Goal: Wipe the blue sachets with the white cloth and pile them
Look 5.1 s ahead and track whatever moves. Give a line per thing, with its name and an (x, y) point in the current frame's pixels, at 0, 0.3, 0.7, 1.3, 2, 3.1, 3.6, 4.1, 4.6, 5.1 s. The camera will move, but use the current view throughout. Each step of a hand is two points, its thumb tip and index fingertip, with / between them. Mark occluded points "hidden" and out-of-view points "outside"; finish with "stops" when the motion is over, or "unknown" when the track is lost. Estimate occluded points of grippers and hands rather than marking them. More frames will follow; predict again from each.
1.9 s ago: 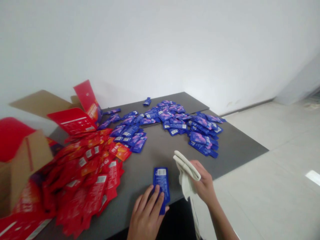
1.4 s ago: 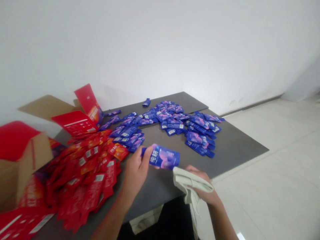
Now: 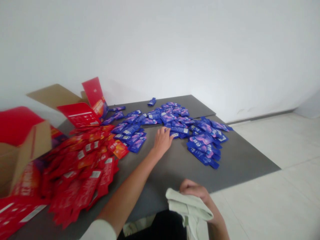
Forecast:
white cloth: (190, 210) (188, 209) (187, 208) (188, 207) (189, 209) (177, 182) (142, 181) (146, 168) (146, 166) (145, 169)
blue sachet: hidden hidden hidden (183, 133) (180, 134) (144, 185) (141, 194) (142, 187) stops
left hand: (173, 135)/(171, 130) (176, 133)/(176, 128) (175, 131)/(179, 128) (182, 136)/(180, 134) (178, 129)/(175, 132) (139, 223)/(145, 209) (137, 221)/(145, 212) (138, 219)/(145, 211) stops
right hand: (190, 204)/(181, 207) (188, 205)/(178, 204) (183, 201)/(175, 199) (182, 198)/(179, 201) (186, 202)/(180, 205) (176, 179)/(173, 178) (149, 178)/(138, 172) (155, 170)/(144, 163) stops

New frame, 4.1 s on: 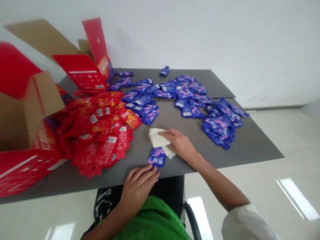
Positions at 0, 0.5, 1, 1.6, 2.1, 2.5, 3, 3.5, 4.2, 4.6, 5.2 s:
white cloth: (161, 141) (161, 139) (161, 142) (152, 168) (153, 163) (151, 167) (152, 167) (153, 165) (160, 135) (154, 158) (155, 153)
blue sachet: (158, 156) (158, 155) (158, 157) (161, 147) (161, 145) (161, 145) (161, 145) (161, 145) (159, 153) (162, 144) (158, 153)
right hand: (169, 144)/(159, 136) (169, 142)/(159, 135) (170, 144)/(160, 137) (162, 163)/(151, 159) (161, 162)/(151, 156) (162, 162)/(150, 158) (161, 162)/(150, 158) (161, 163)/(151, 158) (168, 138)/(159, 131) (161, 157)/(151, 152) (162, 153)/(152, 146)

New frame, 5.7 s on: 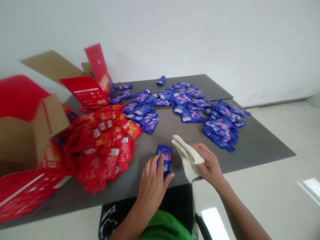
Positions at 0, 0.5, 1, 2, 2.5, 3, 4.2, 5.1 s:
white cloth: (188, 157) (208, 179) (213, 196) (215, 192) (217, 196) (213, 193) (215, 195) (199, 155)
blue sachet: (164, 159) (162, 152) (224, 111) hidden hidden hidden hidden hidden
blue sachet: (151, 125) (151, 125) (151, 125) (151, 125) (151, 125) (152, 122) (166, 137) (166, 169)
left hand: (172, 173)/(164, 156) (161, 158)/(158, 163) (224, 111)/(229, 105) (216, 126)/(219, 122) (186, 153)/(181, 158) (158, 126)/(152, 122) (164, 143)/(163, 144) (165, 200)/(170, 191)
right hand: (193, 157)/(186, 149) (209, 181)/(201, 180) (222, 196)/(200, 188) (220, 196)/(202, 190) (219, 200)/(204, 197) (212, 197)/(200, 192) (213, 199)/(200, 193) (199, 153)/(194, 154)

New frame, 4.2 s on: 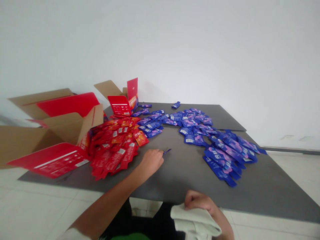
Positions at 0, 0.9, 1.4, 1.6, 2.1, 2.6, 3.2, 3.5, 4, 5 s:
white cloth: (195, 222) (189, 175) (161, 163) (152, 175) (145, 187) (144, 189) (153, 179) (144, 186) (146, 180) (159, 162)
blue sachet: (165, 152) (156, 180) (152, 182) (150, 189) (159, 171) (158, 172) (150, 187) (158, 171) (160, 168) (151, 181)
left hand: (161, 156)/(161, 157) (147, 210)/(154, 203) (145, 205)/(152, 199) (143, 205)/(151, 201) (143, 202)/(151, 204) (143, 202)/(150, 204) (144, 202)/(151, 201) (143, 201)/(149, 204) (143, 200)/(150, 202) (144, 199)/(151, 199)
right hand: (189, 221)/(182, 216) (189, 172)/(186, 174) (169, 168)/(161, 159) (160, 178)/(153, 167) (155, 186)/(148, 176) (153, 188)/(147, 177) (159, 177)/(153, 170) (153, 186)/(146, 175) (154, 180)/(148, 169) (166, 163)/(159, 154)

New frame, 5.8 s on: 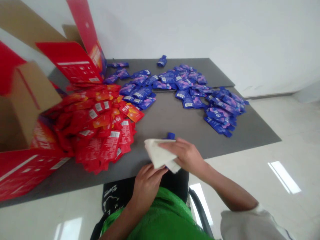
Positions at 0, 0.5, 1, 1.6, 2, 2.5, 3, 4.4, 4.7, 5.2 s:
white cloth: (161, 154) (179, 130) (198, 147) (210, 173) (213, 167) (214, 165) (216, 164) (202, 164) (207, 169) (211, 169)
blue sachet: (170, 139) (167, 152) (171, 147) (176, 128) (254, 85) hidden hidden hidden hidden hidden
blue sachet: (182, 95) (182, 95) (182, 95) (182, 95) (182, 95) (182, 95) (182, 95) (176, 101) (176, 103) (165, 141)
left hand: (161, 171)/(166, 172) (169, 169)/(169, 158) (167, 156)/(168, 146) (176, 125)/(171, 130) (245, 88)/(257, 86) (228, 103)/(232, 103) (227, 105)/(219, 109) (181, 100)/(177, 97) (175, 106)/(173, 108) (156, 147)/(167, 144)
right hand: (170, 151)/(159, 145) (186, 131)/(178, 121) (200, 146)/(196, 139) (215, 169)/(198, 163) (220, 175)/(193, 168) unknown

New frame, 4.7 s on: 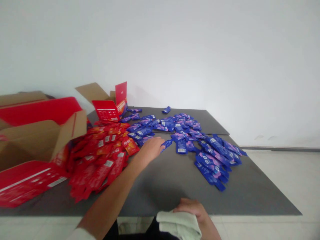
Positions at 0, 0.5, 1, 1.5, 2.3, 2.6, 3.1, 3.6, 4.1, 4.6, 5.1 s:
white cloth: (180, 225) (182, 224) (182, 217) (154, 180) (152, 165) (141, 188) (145, 180) (148, 171) (148, 170) (147, 172) (145, 176)
blue sachet: (166, 144) (149, 179) (148, 176) (145, 181) (145, 181) (151, 170) (148, 177) (144, 184) (145, 184) (145, 185) (143, 187)
left hand: (164, 146)/(163, 147) (139, 185)/(150, 183) (155, 210)/(157, 194) (138, 216)/(145, 204) (135, 214)/(145, 204) (136, 214)/(145, 207) (136, 212)/(145, 205) stops
right hand: (181, 224)/(170, 219) (184, 224)/(174, 217) (180, 217)/(174, 208) (157, 181)/(153, 170) (159, 169)/(151, 160) (148, 184)/(140, 177) (151, 179)/(143, 172) (154, 173)/(146, 165) (154, 172)/(146, 164) (152, 172)/(145, 164) (150, 177)/(143, 169)

